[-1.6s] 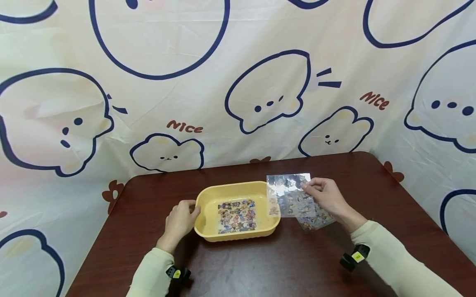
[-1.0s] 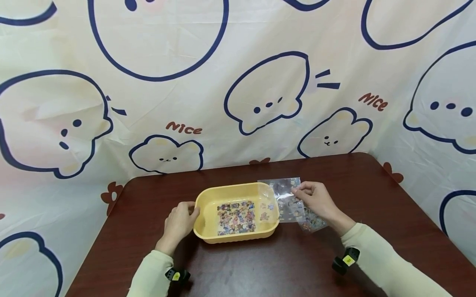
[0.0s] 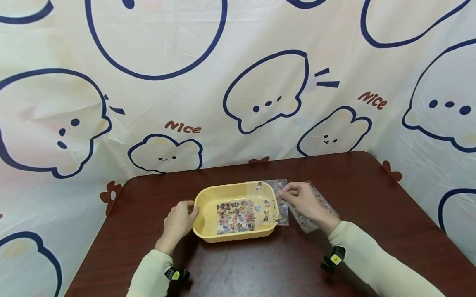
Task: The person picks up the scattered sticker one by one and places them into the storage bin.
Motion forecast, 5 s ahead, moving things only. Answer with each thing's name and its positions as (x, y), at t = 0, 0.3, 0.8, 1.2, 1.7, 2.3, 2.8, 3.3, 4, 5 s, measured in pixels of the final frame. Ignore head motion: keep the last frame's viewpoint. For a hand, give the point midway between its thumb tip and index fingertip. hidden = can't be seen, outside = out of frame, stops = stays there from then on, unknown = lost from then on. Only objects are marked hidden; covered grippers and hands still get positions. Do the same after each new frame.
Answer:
clear sticker sheet: (267, 203) (265, 203) (260, 204) (256, 205) (253, 207) (255, 209) (255, 209) (251, 210) (236, 216) (236, 216)
right hand: (274, 194) (272, 194) (266, 195) (263, 194) (260, 194) (263, 195) (264, 195) (266, 197) (273, 196) (284, 198)

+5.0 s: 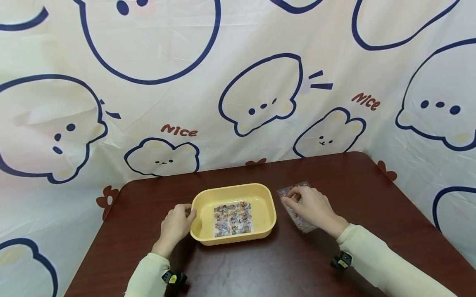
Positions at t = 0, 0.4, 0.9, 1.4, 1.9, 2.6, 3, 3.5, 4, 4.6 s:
right hand: (281, 199) (286, 197) (291, 196) (297, 198) (304, 202) (310, 202) (311, 203) (312, 208) (312, 206) (315, 202)

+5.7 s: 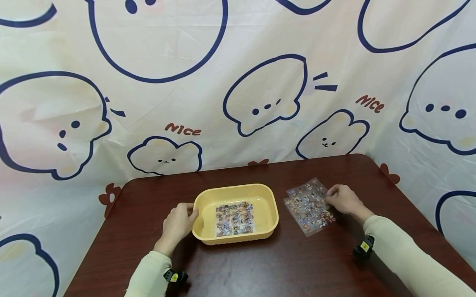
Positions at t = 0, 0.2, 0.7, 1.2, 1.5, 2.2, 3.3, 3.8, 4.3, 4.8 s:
clear sticker sheet: (311, 202) (312, 201) (313, 200) (311, 196) (310, 194) (310, 189) (296, 189) (290, 193) (282, 196) (271, 200)
right hand: (323, 198) (323, 199) (324, 199) (322, 197) (323, 196) (323, 193) (311, 194) (304, 198) (295, 201) (285, 203)

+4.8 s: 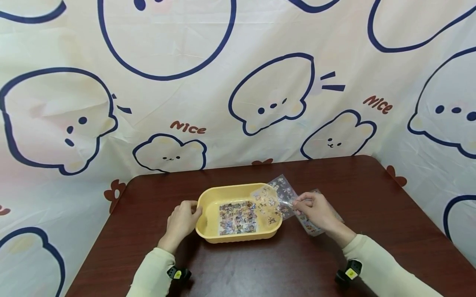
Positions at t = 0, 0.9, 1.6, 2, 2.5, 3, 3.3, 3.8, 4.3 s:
clear sticker sheet: (276, 200) (263, 206) (256, 203) (250, 208) (240, 217) stops
right hand: (289, 203) (275, 206) (267, 204) (263, 205) (267, 202) (274, 201) (277, 200) (285, 198) (293, 198)

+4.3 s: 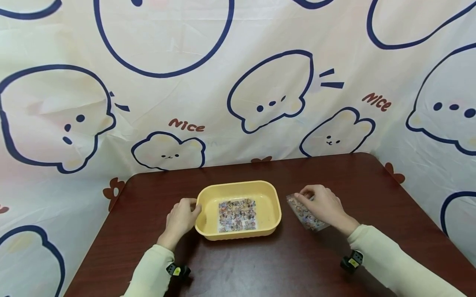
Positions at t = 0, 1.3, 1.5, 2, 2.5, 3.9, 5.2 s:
clear sticker sheet: (312, 211) (312, 211) (312, 211) (312, 211) (314, 210) (320, 201) (323, 202)
right hand: (292, 196) (310, 198) (313, 199) (317, 204) (317, 205) (323, 200) (331, 197)

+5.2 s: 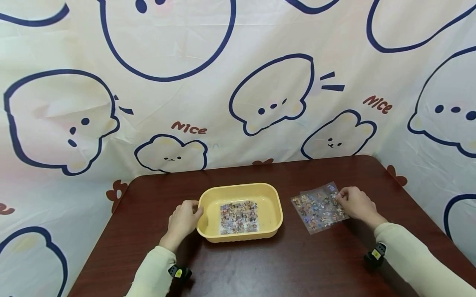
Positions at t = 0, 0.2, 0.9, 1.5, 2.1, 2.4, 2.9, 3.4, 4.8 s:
clear sticker sheet: (324, 204) (326, 203) (326, 199) (326, 198) (322, 195) (320, 194) (317, 193) (310, 195) (294, 200)
right hand: (332, 199) (333, 199) (334, 196) (335, 194) (332, 192) (330, 191) (327, 190) (319, 192) (302, 197)

